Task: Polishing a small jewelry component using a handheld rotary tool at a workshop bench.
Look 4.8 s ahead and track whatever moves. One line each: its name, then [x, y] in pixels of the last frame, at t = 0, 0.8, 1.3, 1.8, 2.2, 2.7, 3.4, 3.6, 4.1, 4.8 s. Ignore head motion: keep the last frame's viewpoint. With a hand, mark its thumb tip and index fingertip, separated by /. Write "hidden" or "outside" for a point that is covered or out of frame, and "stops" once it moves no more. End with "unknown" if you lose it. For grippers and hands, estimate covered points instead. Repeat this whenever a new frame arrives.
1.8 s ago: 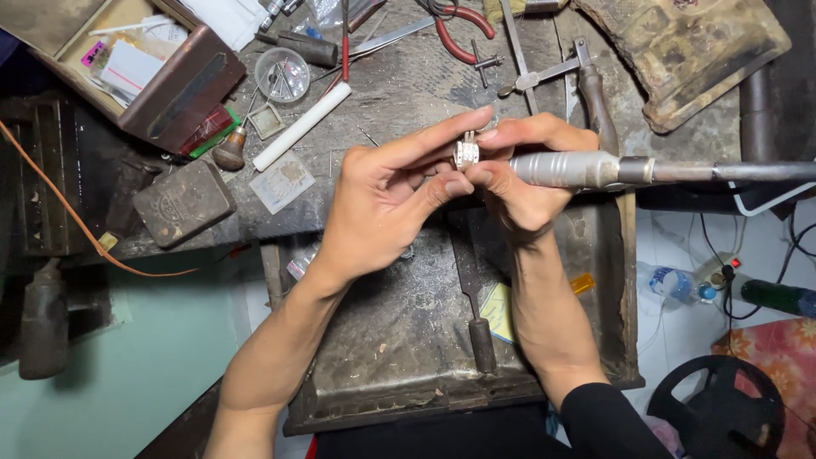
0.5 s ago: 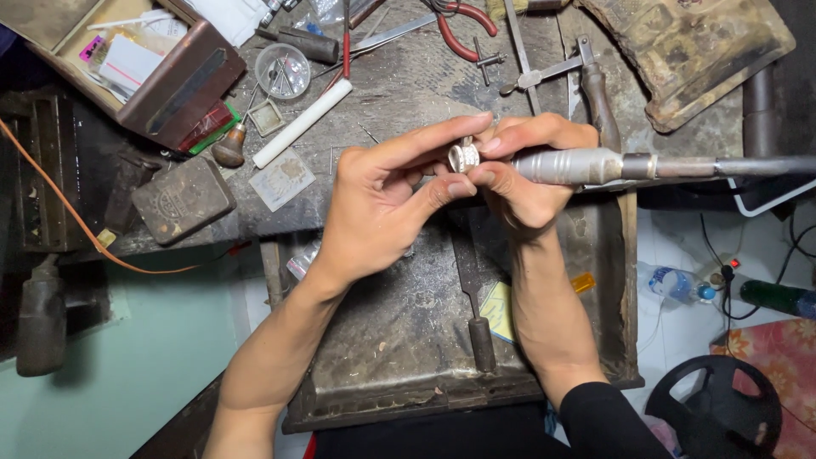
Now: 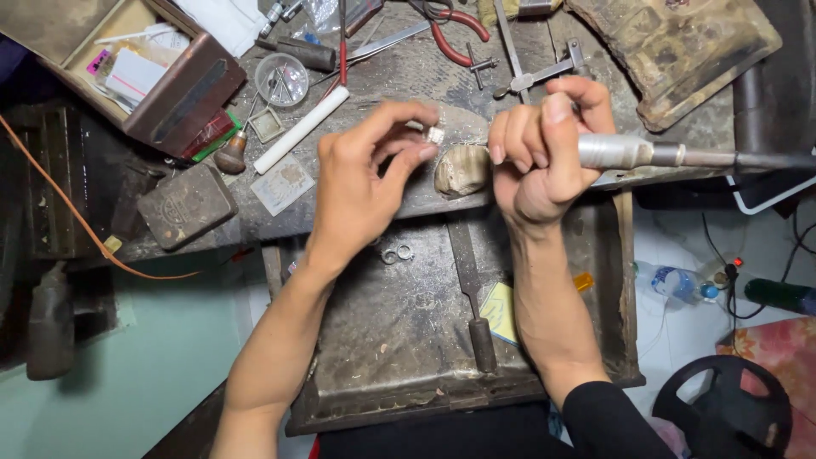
silver rotary tool handpiece: [597, 152] [600, 154] [639, 152] [645, 146] [644, 145] [598, 143] [622, 140] [640, 130] [638, 124] [614, 142]
silver ring with ornate head: [435, 135] [413, 140] [402, 143] [402, 143] [402, 143] [402, 143] [402, 143] [401, 135] [466, 136] [467, 139]
white wax stick: [302, 130] [302, 130] [302, 130] [302, 130] [304, 129] [430, 150] [302, 138] [295, 134] stops
left hand: [434, 145]/[435, 117] [480, 171]/[474, 131] [468, 205]/[458, 211] [405, 184]/[417, 169] [324, 118]/[327, 95] [436, 159]/[436, 132] [336, 125]/[338, 87] [393, 159]/[420, 131] [472, 150]/[456, 139] [460, 138]/[469, 128]
right hand: [556, 102]/[551, 96] [597, 97]/[549, 116] [642, 93]/[600, 112] [646, 86]/[600, 107] [641, 83]/[597, 106] [597, 84]/[547, 110] [613, 77]/[577, 87] [643, 88]/[612, 59] [636, 66]/[609, 94] [604, 89]/[587, 129]

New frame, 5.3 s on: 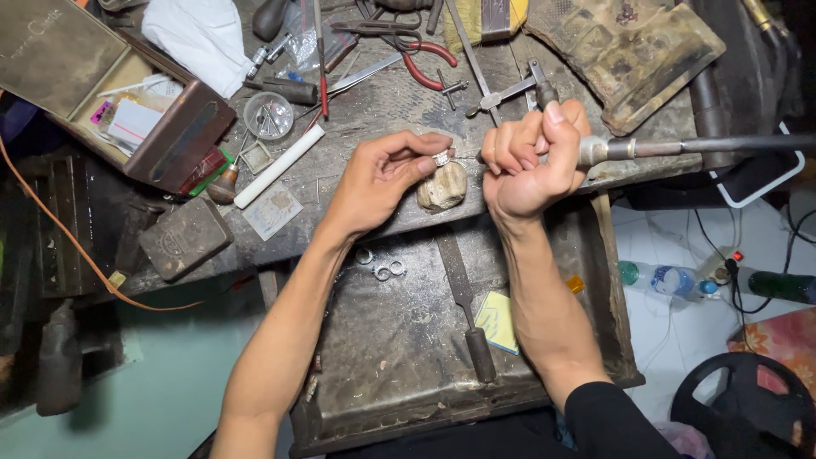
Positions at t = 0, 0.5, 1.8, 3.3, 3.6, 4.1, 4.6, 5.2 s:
silver rotary tool handpiece: [574, 150] [570, 153] [570, 149] [557, 155] [557, 156] [575, 160] [567, 163] [564, 161]
left hand: [436, 161]/[445, 148] [436, 162]/[440, 157] [437, 162]/[430, 168] [436, 163]/[431, 167] [438, 161]/[428, 168] [434, 160]/[435, 160] stops
right hand: [553, 106]/[552, 140] [550, 109]/[550, 143] [543, 112]/[543, 145] [527, 119]/[528, 150] [527, 121]/[527, 151] [545, 123]/[549, 150] [538, 124]/[538, 152] [535, 125]/[536, 152]

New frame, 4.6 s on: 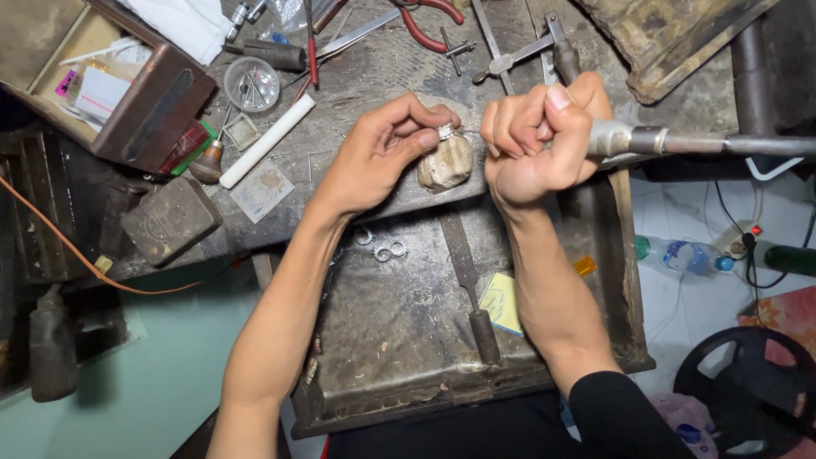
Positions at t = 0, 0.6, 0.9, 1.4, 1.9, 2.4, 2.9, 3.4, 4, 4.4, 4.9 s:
silver rotary tool handpiece: [587, 138] [583, 135] [584, 134] [567, 129] [564, 136] [566, 136] [570, 131] [607, 133] [626, 139] [615, 135] [591, 128]
silver ring with ornate head: [445, 131] [444, 132] [445, 130] [445, 133] [444, 133] [445, 133] [444, 134] [443, 133] [438, 133] [411, 129] [408, 125]
left hand: [437, 138]/[438, 135] [436, 134]/[437, 135] [436, 135]/[434, 136] [439, 135]/[434, 139] [437, 135]/[428, 140] [438, 135]/[428, 139] [437, 136]/[426, 140] [436, 139]/[430, 137] [434, 145]/[431, 126] [415, 141]/[429, 119] [300, 127]/[289, 108]
right hand: [555, 92]/[554, 125] [551, 92]/[552, 125] [550, 91]/[554, 122] [534, 88]/[538, 121] [530, 94]/[536, 125] [531, 92]/[534, 125] [533, 90]/[536, 122] [573, 92]/[574, 122] [590, 96]/[583, 127] [595, 84]/[577, 140] [565, 74]/[558, 122]

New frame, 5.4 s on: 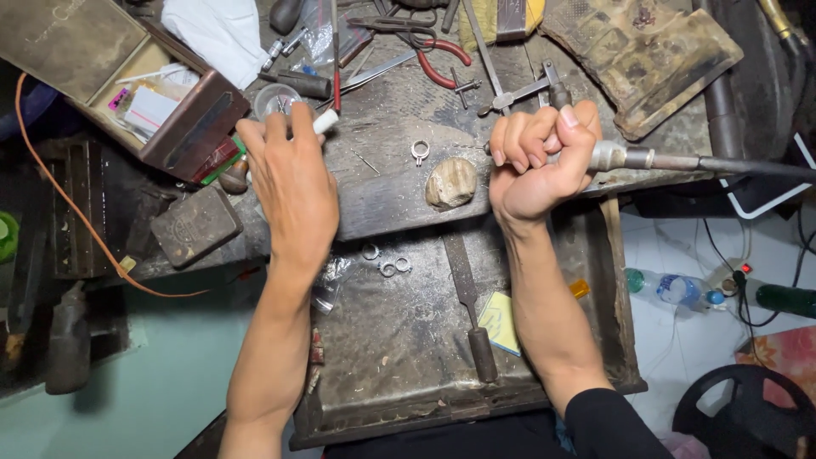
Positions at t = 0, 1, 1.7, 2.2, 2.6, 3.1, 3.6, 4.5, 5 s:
silver rotary tool handpiece: [588, 156] [585, 160] [589, 153] [578, 155] [572, 156] [568, 152] [568, 151] [581, 161] [571, 159]
silver ring with ornate head: [420, 150] [420, 150] [449, 157] stops
white wax stick: [300, 147] [393, 147] [298, 151] stops
left hand: [310, 138]/[312, 127] [397, 152]/[398, 140] [442, 164]/[450, 142] [449, 161]/[456, 148] [448, 158]/[442, 164] [449, 159]/[441, 164] [448, 160]/[443, 164] [443, 159]/[450, 156] [447, 166]/[448, 162]
right hand: [567, 110]/[560, 149] [564, 117]/[559, 151] [569, 113]/[563, 148] [562, 114]/[549, 165] [538, 122]/[543, 148] [533, 120]/[538, 146] [532, 120]/[540, 144] [547, 127]/[550, 151] [538, 126]/[542, 151]

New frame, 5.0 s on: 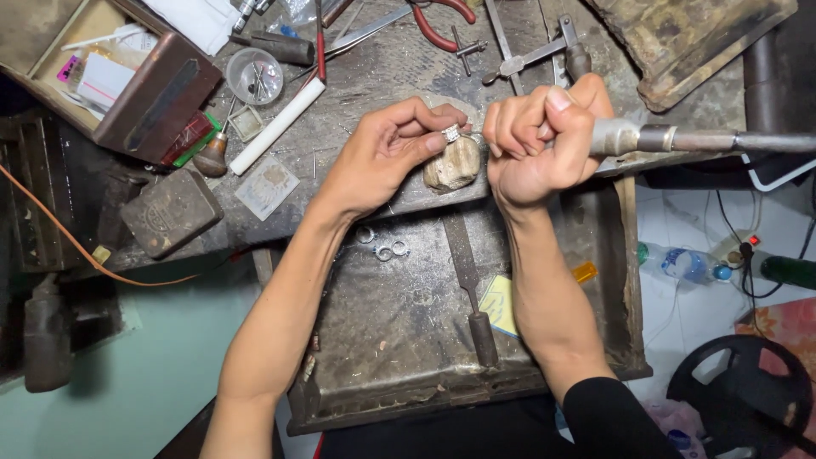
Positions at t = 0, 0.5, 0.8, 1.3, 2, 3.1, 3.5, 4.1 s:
silver rotary tool handpiece: [592, 136] [588, 127] [587, 128] [610, 132] [625, 139] [589, 146] [596, 150] [606, 141]
silver ring with ornate head: [451, 134] [451, 134] [451, 133] [450, 134] [415, 133] [415, 133] [415, 133] [444, 132]
white wax stick: [277, 126] [277, 126] [277, 126] [277, 126] [277, 126] [416, 136] [348, 111] [282, 124]
left hand: [447, 142]/[448, 138] [446, 138]/[438, 142] [447, 139]/[438, 143] [443, 144]/[442, 141] [419, 147]/[430, 121] [427, 144]/[423, 128] [362, 123]/[358, 106] [456, 143]/[452, 111]
right hand: [554, 96]/[558, 127] [547, 86]/[551, 119] [544, 90]/[550, 123] [568, 93]/[568, 125] [600, 87]/[587, 141] [545, 109]/[541, 142] [570, 103]/[554, 153] [576, 95]/[575, 132]

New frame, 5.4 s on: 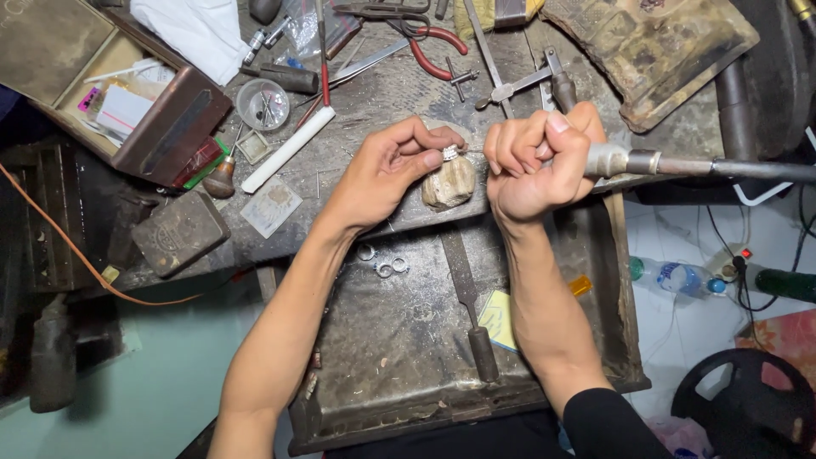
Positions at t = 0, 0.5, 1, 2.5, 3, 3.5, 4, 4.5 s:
silver rotary tool handpiece: [585, 159] [582, 160] [583, 158] [575, 149] [574, 151] [573, 147] [591, 148] [625, 157]
left hand: [445, 156]/[448, 149] [446, 155]/[448, 152] [446, 155]/[448, 152] [447, 157]/[434, 164] [446, 158]/[433, 165] [445, 158]/[432, 165] [445, 159]/[448, 155] [438, 165]/[433, 138]
right hand: [559, 114]/[555, 157] [554, 115]/[551, 160] [552, 116]/[552, 157] [537, 114]/[541, 142] [536, 117]/[538, 145] [534, 113]/[539, 140] [565, 109]/[556, 149] [596, 103]/[590, 145]

